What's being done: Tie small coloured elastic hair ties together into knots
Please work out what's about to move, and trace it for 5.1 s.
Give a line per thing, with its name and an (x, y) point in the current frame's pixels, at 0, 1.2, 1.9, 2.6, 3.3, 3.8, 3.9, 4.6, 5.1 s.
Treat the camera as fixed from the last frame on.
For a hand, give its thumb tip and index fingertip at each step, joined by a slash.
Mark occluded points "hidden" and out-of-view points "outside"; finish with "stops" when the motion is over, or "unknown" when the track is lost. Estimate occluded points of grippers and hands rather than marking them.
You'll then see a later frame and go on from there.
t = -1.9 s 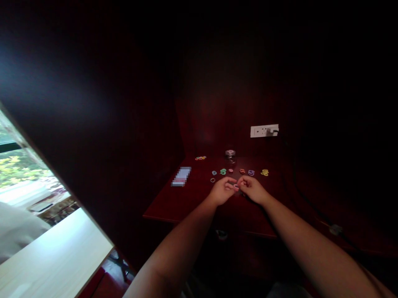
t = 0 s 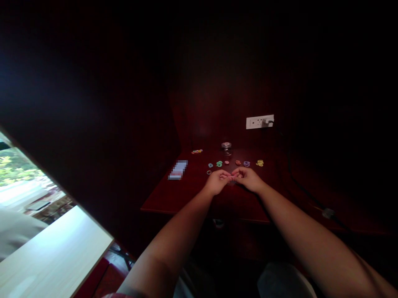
pink elastic hair ties: (233, 177) (232, 177) (227, 166) stops
left hand: (234, 178)/(232, 177) (235, 179)/(230, 179) (228, 165)/(226, 166) (228, 168)/(228, 167) stops
right hand: (230, 179)/(232, 176) (229, 178)/(233, 178) (228, 164)/(227, 166) (228, 165)/(229, 167) (227, 169)/(225, 164) (227, 167)/(226, 166) stops

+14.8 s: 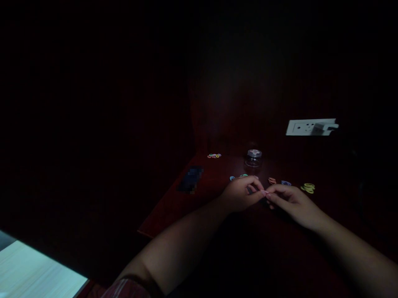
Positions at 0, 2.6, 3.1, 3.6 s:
pink elastic hair ties: (266, 194) (259, 206) stops
right hand: (265, 195)/(266, 201) (260, 209)/(264, 217) stops

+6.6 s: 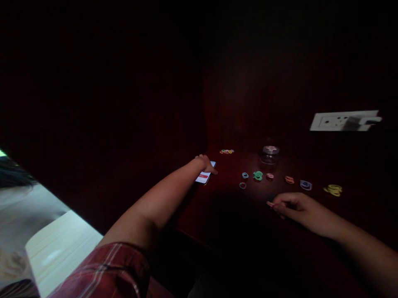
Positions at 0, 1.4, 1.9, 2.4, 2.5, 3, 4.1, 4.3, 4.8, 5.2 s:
pink elastic hair ties: (271, 204) (279, 186) (279, 187) (279, 190) (280, 187) (284, 187) (279, 188) (279, 189) (280, 192) (281, 193)
left hand: (226, 171)/(214, 160) (279, 190)/(275, 187) (278, 187)/(274, 187) (275, 190)/(273, 189) (275, 190)/(272, 188) (278, 191)/(275, 190) (279, 191)/(277, 192) (279, 192)/(276, 193) (280, 191)/(275, 193) (282, 193)/(274, 192)
right hand: (272, 207)/(276, 215) (283, 188)/(280, 190) (283, 189)/(284, 192) (282, 189)/(284, 195) (285, 186)/(288, 192) (284, 185)/(287, 193) (280, 189)/(281, 196) (281, 190)/(282, 195) (279, 194)/(282, 199) (281, 193)/(284, 199)

